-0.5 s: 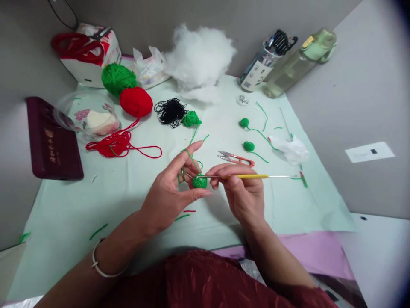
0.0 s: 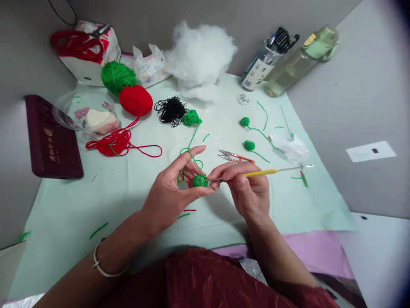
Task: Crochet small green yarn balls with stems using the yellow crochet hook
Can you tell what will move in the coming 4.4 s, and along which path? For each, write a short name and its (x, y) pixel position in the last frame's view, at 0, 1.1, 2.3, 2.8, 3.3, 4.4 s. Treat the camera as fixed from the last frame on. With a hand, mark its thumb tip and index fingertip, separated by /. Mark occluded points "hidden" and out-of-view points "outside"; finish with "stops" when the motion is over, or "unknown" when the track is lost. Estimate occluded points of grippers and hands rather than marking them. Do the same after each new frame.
yellow-handled crochet hook: (259, 173) (249, 239) (254, 238) (272, 198) (277, 197) (266, 185)
green crochet ball in progress: (200, 181) (203, 177) (210, 186) (202, 184) (206, 182) (207, 185)
left hand: (216, 187)/(205, 149) (211, 181)/(202, 170) (218, 184)/(212, 158) (211, 189)/(206, 154) (210, 188)/(208, 155) (209, 178)/(215, 160)
right hand: (236, 177)/(223, 181) (219, 201)/(207, 195) (220, 201)/(210, 195) (236, 192)/(229, 188) (239, 192)/(232, 189) (241, 179)/(232, 179)

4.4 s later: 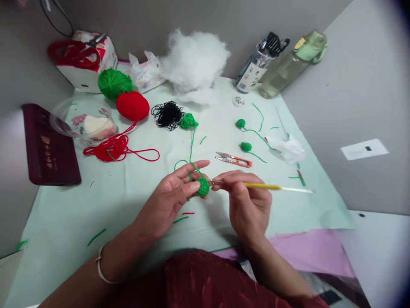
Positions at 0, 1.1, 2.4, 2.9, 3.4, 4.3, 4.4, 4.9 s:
yellow-handled crochet hook: (259, 186) (258, 224) (254, 178) (257, 185) (261, 187) (260, 194) (256, 196) (253, 169)
left hand: (204, 180)/(211, 162) (202, 179)/(202, 162) (204, 180)/(203, 174) (205, 181)/(203, 176) (204, 181)/(203, 177) (206, 181)/(204, 165) (206, 181)/(204, 168) (204, 179)/(209, 175)
right hand: (235, 181)/(227, 181) (223, 195)/(217, 189) (231, 174)/(221, 174) (231, 177)/(222, 175) (233, 179)/(225, 177) (229, 181)/(219, 179) (229, 181)/(219, 179) (235, 167)/(226, 171)

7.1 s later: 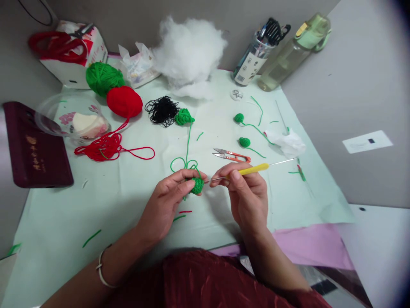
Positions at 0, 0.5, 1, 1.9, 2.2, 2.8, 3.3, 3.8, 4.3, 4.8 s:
yellow-handled crochet hook: (250, 170) (257, 173) (254, 171) (245, 215) (246, 214) (247, 207) (239, 213) (247, 197) (246, 182) (256, 179)
left hand: (198, 179)/(205, 177) (197, 177)/(201, 177) (197, 177)/(201, 177) (199, 181)/(199, 173) (200, 183)/(195, 156) (200, 183)/(194, 154) (206, 186)/(195, 154) (210, 194)/(188, 146) (206, 188)/(187, 147) (202, 186)/(188, 147)
right hand: (231, 171)/(223, 175) (235, 172)/(225, 174) (235, 170)/(225, 173) (214, 191)/(204, 188) (213, 189)/(204, 186) (215, 187)/(205, 183) (211, 186)/(203, 179) (220, 185)/(211, 183) (227, 177)/(218, 177) (236, 175)/(226, 177)

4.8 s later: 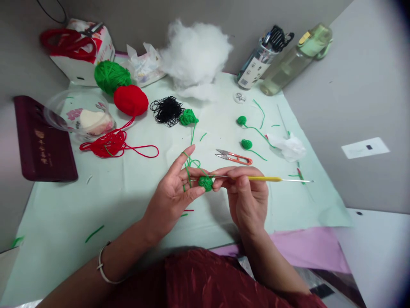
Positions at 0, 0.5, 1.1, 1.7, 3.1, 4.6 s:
yellow-handled crochet hook: (261, 179) (263, 176) (270, 194) (271, 181) (265, 218) (255, 192)
green crochet ball in progress: (206, 183) (206, 185) (206, 186) (206, 184) (205, 187) (206, 193)
left hand: (208, 184)/(193, 146) (209, 187)/(195, 147) (211, 188)/(197, 151) (206, 183)/(202, 151) (213, 183)/(204, 160) (213, 191)/(202, 157)
right hand: (241, 175)/(231, 176) (244, 177)/(234, 181) (232, 191)/(219, 190) (242, 180)/(229, 183) (227, 196)/(220, 189) (219, 180)/(212, 180)

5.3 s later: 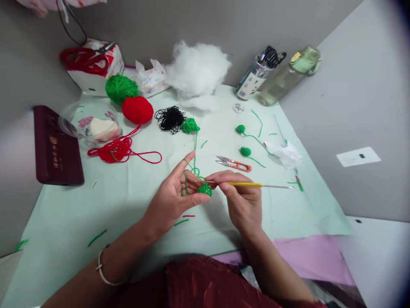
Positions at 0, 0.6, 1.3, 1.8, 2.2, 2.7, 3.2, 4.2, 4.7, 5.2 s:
yellow-handled crochet hook: (245, 185) (254, 179) (259, 188) (259, 197) (258, 194) (252, 187) (252, 181) (257, 189) (258, 190) (253, 211)
left hand: (212, 198)/(190, 152) (213, 190)/(195, 154) (211, 191)/(192, 151) (210, 196)/(179, 145) (212, 196)/(179, 145) (213, 192)/(188, 150) (213, 189)/(188, 151) (209, 187)/(198, 159) (210, 188)/(199, 161) (210, 194)/(200, 162)
right hand: (220, 182)/(215, 181) (236, 177)/(225, 177) (236, 183)/(224, 184) (231, 189)/(218, 189) (232, 188)/(222, 187) (233, 181)/(226, 180) (236, 178)/(226, 181) (237, 183)/(228, 181) (237, 183)/(227, 183) (224, 195)/(215, 189)

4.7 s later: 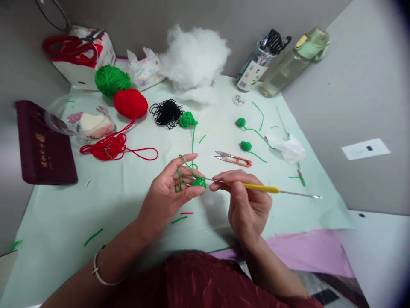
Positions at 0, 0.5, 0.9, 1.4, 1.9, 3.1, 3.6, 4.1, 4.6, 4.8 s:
yellow-handled crochet hook: (258, 187) (252, 210) (255, 190) (253, 184) (252, 186) (258, 208) (256, 181) (249, 178) (255, 201) (254, 190)
green crochet ball in progress: (199, 183) (199, 182) (199, 184) (201, 185) (200, 186) (204, 194) (201, 194) (204, 190) (209, 196) (202, 191)
left hand: (207, 186)/(196, 157) (207, 191)/(197, 158) (209, 189)/(190, 151) (211, 190)/(186, 148) (210, 194)/(179, 144) (211, 192)/(193, 156) (208, 187)/(195, 153) (210, 185)/(191, 154) (213, 187)/(205, 162) (203, 178)/(203, 161)
right hand: (235, 180)/(224, 180) (221, 193)/(211, 186) (231, 184)/(221, 182) (231, 181)/(222, 180) (230, 184)/(220, 183) (222, 195)/(214, 190) (240, 179)/(231, 183) (232, 175)/(223, 176) (218, 187)/(209, 181) (228, 178)/(219, 178)

